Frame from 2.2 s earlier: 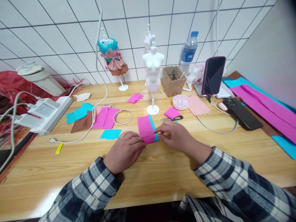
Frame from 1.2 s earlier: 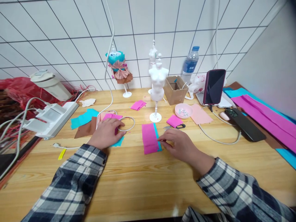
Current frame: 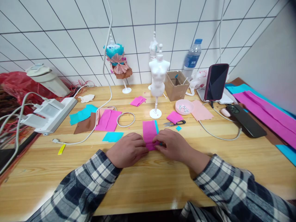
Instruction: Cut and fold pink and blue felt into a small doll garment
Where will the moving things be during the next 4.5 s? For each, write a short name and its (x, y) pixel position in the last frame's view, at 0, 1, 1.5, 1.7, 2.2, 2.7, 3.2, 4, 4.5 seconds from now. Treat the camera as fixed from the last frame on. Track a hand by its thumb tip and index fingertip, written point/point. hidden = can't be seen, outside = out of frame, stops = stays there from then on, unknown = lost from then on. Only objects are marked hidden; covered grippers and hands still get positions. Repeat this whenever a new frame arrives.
left hand: (147, 153)/(150, 153) (149, 150)/(151, 143) (149, 150)/(148, 151) (149, 151)/(148, 153) (149, 150)/(147, 150) (150, 150)/(147, 140) (162, 177)/(157, 152) (163, 177)/(159, 151) (163, 173)/(160, 151)
right hand: (157, 146)/(155, 144) (161, 148)/(164, 149) (159, 149)/(159, 149) (160, 149)/(160, 150) (160, 147)/(161, 149) (158, 147)/(161, 149) (157, 147)/(160, 148) (162, 147)/(164, 149) (162, 147)/(167, 148)

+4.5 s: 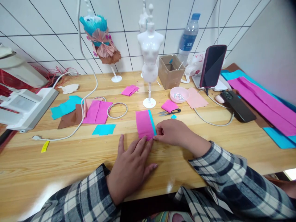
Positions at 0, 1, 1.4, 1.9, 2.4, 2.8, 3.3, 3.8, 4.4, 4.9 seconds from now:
thin white tape roll: (117, 110) (117, 110) (117, 110) (116, 110) (119, 108) (140, 124) (141, 127) (139, 125) stops
left hand: (157, 162)/(154, 141) (152, 157)/(148, 140) (121, 125)/(115, 125) (113, 121)/(112, 115) (119, 119)/(118, 119) (141, 135)/(140, 136) (143, 142)/(148, 135) (140, 139)/(147, 136) (141, 140)/(150, 135) (138, 139)/(149, 136)
right hand: (156, 137)/(161, 137) (157, 138)/(158, 137) (154, 135)/(155, 132) (149, 141)/(148, 141) (149, 140)/(145, 132) (148, 132)/(147, 117) (149, 133)/(147, 124) (148, 136)/(149, 119) (149, 137)/(148, 122) (149, 135)/(150, 125)

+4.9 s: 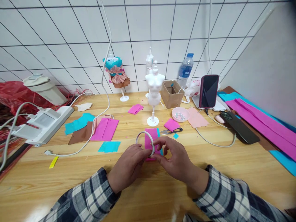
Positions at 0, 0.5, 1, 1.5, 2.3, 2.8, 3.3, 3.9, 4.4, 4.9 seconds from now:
thin white tape roll: (145, 144) (139, 150) (143, 155) (122, 130) stops
small piece of double-sided tape: hidden hidden hidden (150, 150) (152, 149) (151, 141) (153, 147) (150, 149) (149, 152) (152, 153)
left hand: (143, 158)/(153, 156) (146, 160)/(148, 154) (147, 163)/(148, 166) (126, 136)/(127, 134) (152, 150)/(151, 152) (147, 146)/(153, 144) (150, 152)/(155, 150) (148, 150)/(150, 152) (149, 152)/(147, 157) (150, 155)/(151, 157)
right hand: (154, 154)/(154, 145) (154, 154)/(151, 142) (152, 162)/(150, 163) (152, 152)/(150, 153) (152, 150)/(155, 152) (159, 147)/(155, 143) (156, 149)/(154, 150) (153, 151)/(151, 152) (153, 153)/(149, 152) (153, 151)/(155, 153)

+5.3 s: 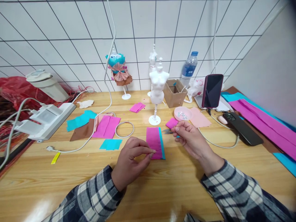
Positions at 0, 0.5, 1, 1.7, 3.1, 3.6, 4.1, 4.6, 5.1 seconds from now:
small piece of double-sided tape: (154, 151) (153, 143) (153, 144) (156, 147) (157, 145) (156, 147) (157, 145) hidden hidden
left hand: (151, 153)/(155, 154) (151, 145)/(153, 145) (150, 145)/(153, 146) (151, 150)/(155, 150) (153, 149)/(156, 148) (153, 149)/(156, 148) (154, 151)/(159, 146) (144, 146)/(149, 146) (151, 157)/(152, 156)
right hand: (174, 128)/(176, 127) (187, 94)/(185, 91) (188, 102)/(184, 99) (157, 149)/(156, 145) (159, 145)/(156, 142) (158, 146)/(158, 148) (160, 145)/(158, 145) (160, 143)/(159, 145) (156, 151)/(154, 153)

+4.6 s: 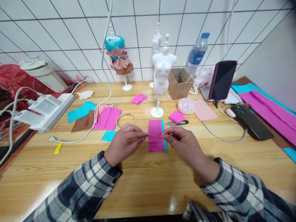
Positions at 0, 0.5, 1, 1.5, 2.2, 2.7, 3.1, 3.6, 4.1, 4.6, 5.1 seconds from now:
left hand: (145, 139)/(150, 138) (152, 150)/(154, 149) (151, 154)/(154, 150) (152, 154)/(154, 150) (151, 151)/(153, 149) (150, 150)/(154, 139) (151, 150)/(154, 139) (152, 151)/(154, 139) (144, 150)/(152, 141) (153, 153)/(151, 151) (151, 154)/(146, 147)
right hand: (162, 136)/(161, 138) (158, 144)/(155, 145) (155, 156)/(152, 157) (155, 153)/(153, 155) (155, 153)/(153, 156) (157, 153)/(155, 153) (155, 154)/(154, 152) (156, 155)/(156, 154) (155, 156)/(154, 154) (156, 153)/(154, 151) (157, 152)/(153, 147)

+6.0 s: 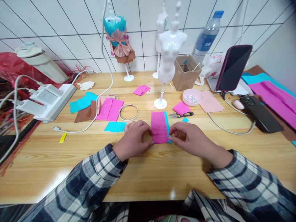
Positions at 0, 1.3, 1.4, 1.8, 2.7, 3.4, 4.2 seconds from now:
pink felt piece with blue trim: (160, 127) (160, 123) (159, 123) (161, 123) (160, 139) (160, 140) (157, 140)
left hand: (154, 142)/(152, 135) (155, 142)/(159, 142) (155, 141)/(158, 140) (156, 140)/(157, 136) (158, 136)/(158, 138) (157, 134)/(156, 136) (156, 135)/(155, 138)
right hand: (171, 138)/(170, 136) (168, 138)/(169, 136) (166, 140)/(166, 136) (168, 138)/(166, 138) (164, 134)/(162, 131) (163, 134)/(161, 133) (159, 136)/(160, 136)

